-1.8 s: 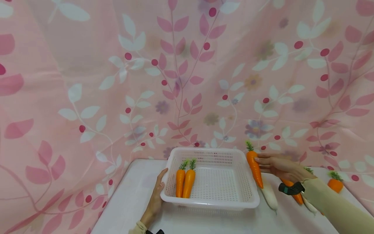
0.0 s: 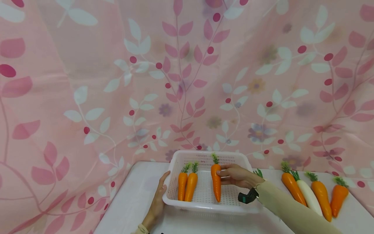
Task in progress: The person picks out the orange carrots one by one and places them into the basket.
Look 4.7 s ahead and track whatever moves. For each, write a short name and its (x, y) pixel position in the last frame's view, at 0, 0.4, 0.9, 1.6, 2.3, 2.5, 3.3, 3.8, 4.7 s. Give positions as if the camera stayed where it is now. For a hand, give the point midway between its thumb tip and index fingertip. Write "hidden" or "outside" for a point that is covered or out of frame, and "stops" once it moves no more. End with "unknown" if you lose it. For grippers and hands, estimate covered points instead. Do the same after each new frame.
orange toy carrot: (216, 181) (213, 182) (207, 184) (205, 185) (203, 186) stops
right hand: (215, 173) (212, 175) (206, 176) (204, 179) stops

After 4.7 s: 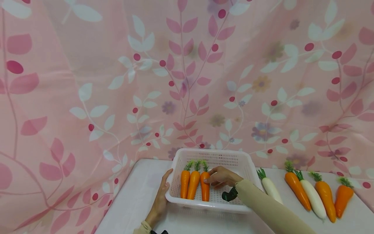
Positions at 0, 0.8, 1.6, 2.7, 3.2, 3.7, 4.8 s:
orange toy carrot: (297, 189) (297, 189) (297, 189) (297, 189) (298, 191) (298, 193) (291, 195)
right hand: (206, 180) (214, 175) (236, 163) (285, 172) unknown

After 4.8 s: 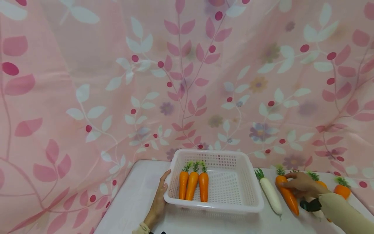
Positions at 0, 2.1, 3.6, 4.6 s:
orange toy carrot: (287, 193) (262, 173) (229, 174) (215, 183)
right hand: (283, 182) (262, 162) (231, 162) (219, 172)

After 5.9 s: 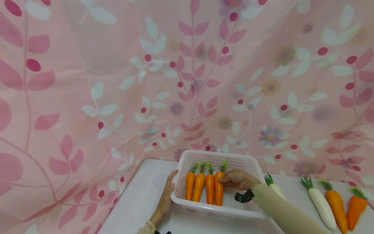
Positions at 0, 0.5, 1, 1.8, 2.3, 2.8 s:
right hand: (217, 181) (217, 183) (220, 185) (220, 186) (221, 185) (229, 181)

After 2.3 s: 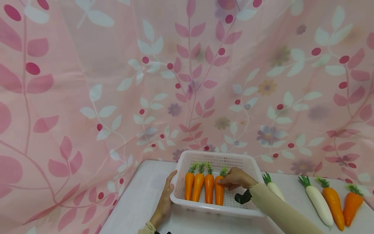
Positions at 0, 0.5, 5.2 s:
right hand: (220, 184) (227, 180) unknown

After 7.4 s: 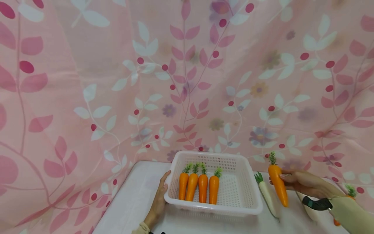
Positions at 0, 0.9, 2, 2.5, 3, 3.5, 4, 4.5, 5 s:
orange toy carrot: (278, 184) (257, 177) (234, 181) (229, 183) (228, 186) (228, 187) (226, 188) stops
right hand: (275, 178) (253, 168) (233, 172) (229, 176) (227, 178) (228, 181) (227, 182) (223, 182) (223, 185)

